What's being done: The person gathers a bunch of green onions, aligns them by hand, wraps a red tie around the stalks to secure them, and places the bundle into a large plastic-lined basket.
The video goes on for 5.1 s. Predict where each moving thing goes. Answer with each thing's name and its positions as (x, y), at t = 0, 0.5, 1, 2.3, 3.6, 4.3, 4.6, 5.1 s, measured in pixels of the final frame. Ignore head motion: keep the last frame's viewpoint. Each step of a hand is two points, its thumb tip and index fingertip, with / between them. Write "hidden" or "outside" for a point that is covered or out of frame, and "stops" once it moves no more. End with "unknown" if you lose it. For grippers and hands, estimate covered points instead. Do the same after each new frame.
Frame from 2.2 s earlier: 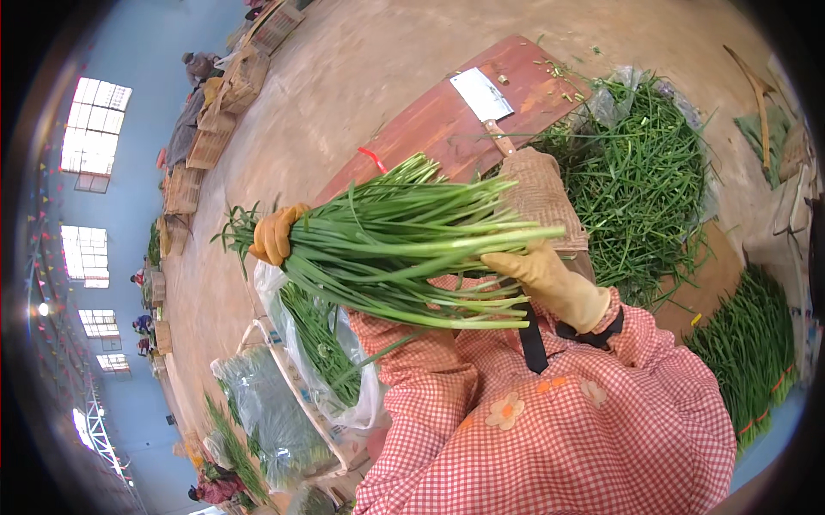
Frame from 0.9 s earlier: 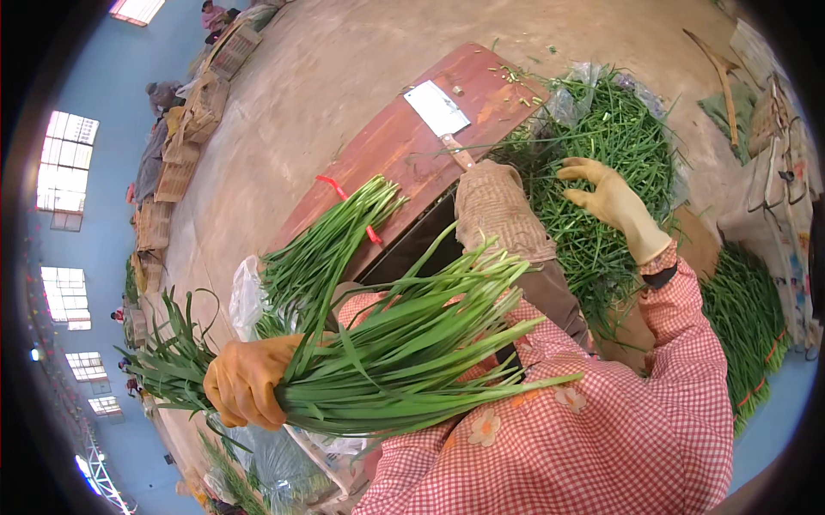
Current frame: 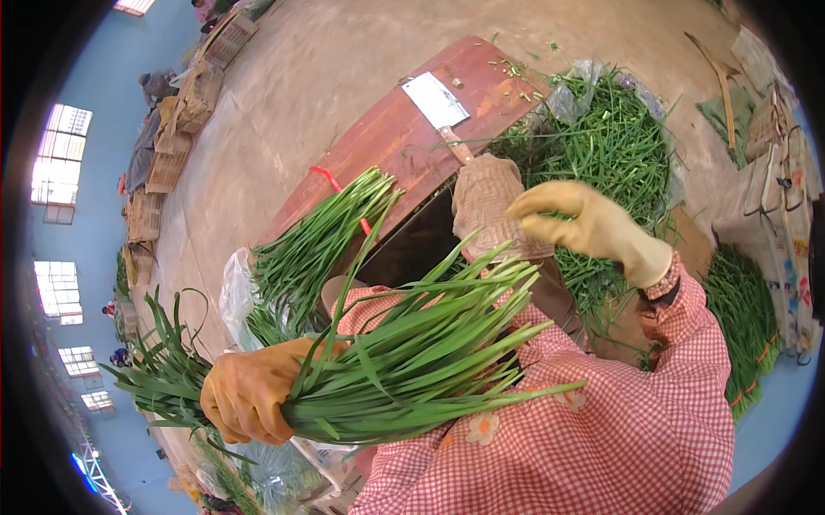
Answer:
bunch of green onions: (361, 376) (360, 377) (361, 377) (350, 350) (328, 326) (443, 86) (622, 63) (576, 14)
left hand: (224, 429)/(248, 433) (238, 437)/(257, 438) (226, 424)/(243, 433) (223, 392)/(246, 382) (238, 329)/(253, 321) (344, 116)/(359, 87) (526, 181)/(525, 163) (666, 123)/(679, 103)
right hand: (533, 232)/(522, 217) (505, 256)/(498, 253) (515, 262)/(489, 237) (564, 196)/(571, 192) (437, 359)/(410, 320) (647, 181)/(624, 134) (731, 80)/(716, 65) (704, 62)/(681, 14)

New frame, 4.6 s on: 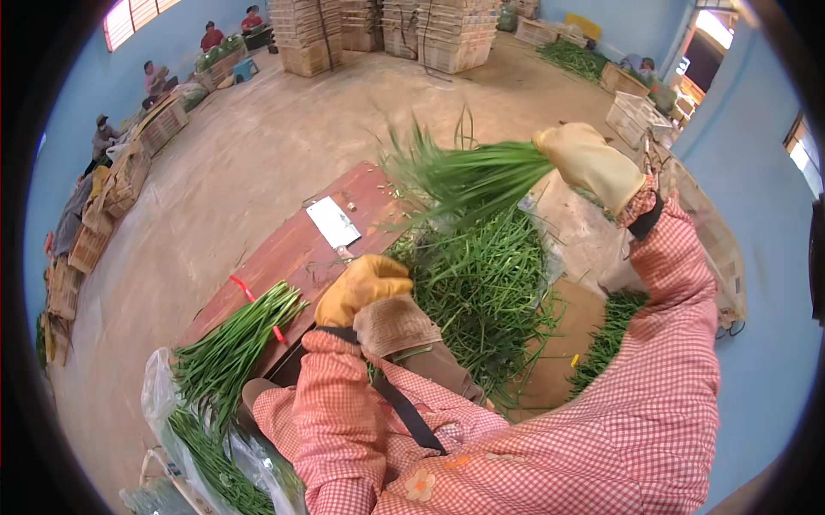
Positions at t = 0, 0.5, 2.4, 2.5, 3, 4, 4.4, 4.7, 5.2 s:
bunch of green onions: (477, 174) (441, 142) (251, 264) (253, 268) (272, 287) (200, 308) (226, 330) (219, 331) (221, 338)
bunch of green onions: (236, 341) (236, 341) (236, 341) (236, 341) (236, 341) (236, 341) (236, 341) (236, 341) (222, 351)
left hand: (407, 281)/(405, 268) (498, 211)/(518, 193) (264, 262)/(267, 242) (267, 267)/(271, 245) (280, 292)/(294, 262) (189, 306)/(192, 297) (180, 386)/(181, 389) (274, 362)/(232, 319) (269, 341)/(245, 295)
right hand: (568, 156)/(554, 149) (543, 152)/(522, 119) (318, 274)/(308, 268) (317, 275)/(309, 269) (361, 186)/(355, 182) (263, 282)/(250, 276) (279, 286)/(268, 285) stops

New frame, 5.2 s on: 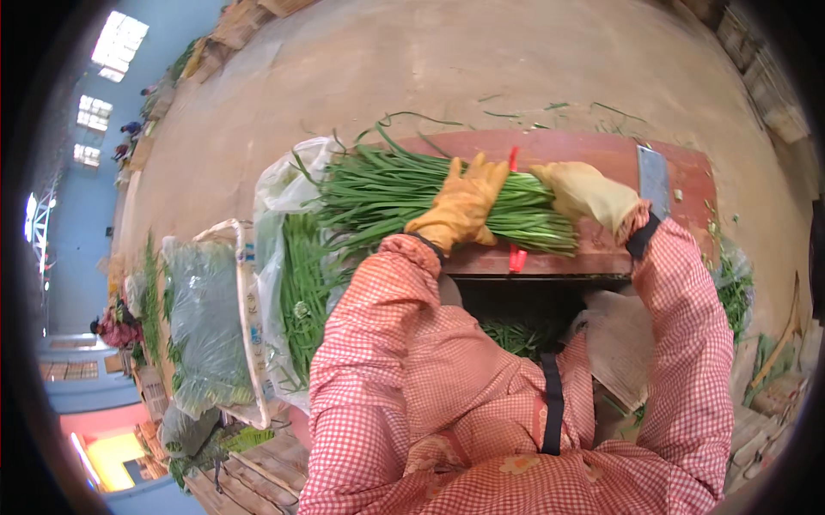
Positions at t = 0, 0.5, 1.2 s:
bunch of green onions: (432, 184) (437, 204) (439, 191)
bunch of green onions: (432, 216) (428, 232) (403, 226)
left hand: (488, 235)/(504, 166) (493, 243)/(508, 189) (516, 218)/(522, 184)
right hand: (552, 199)/(540, 175) (553, 249)/(553, 180) (565, 240)/(555, 170)

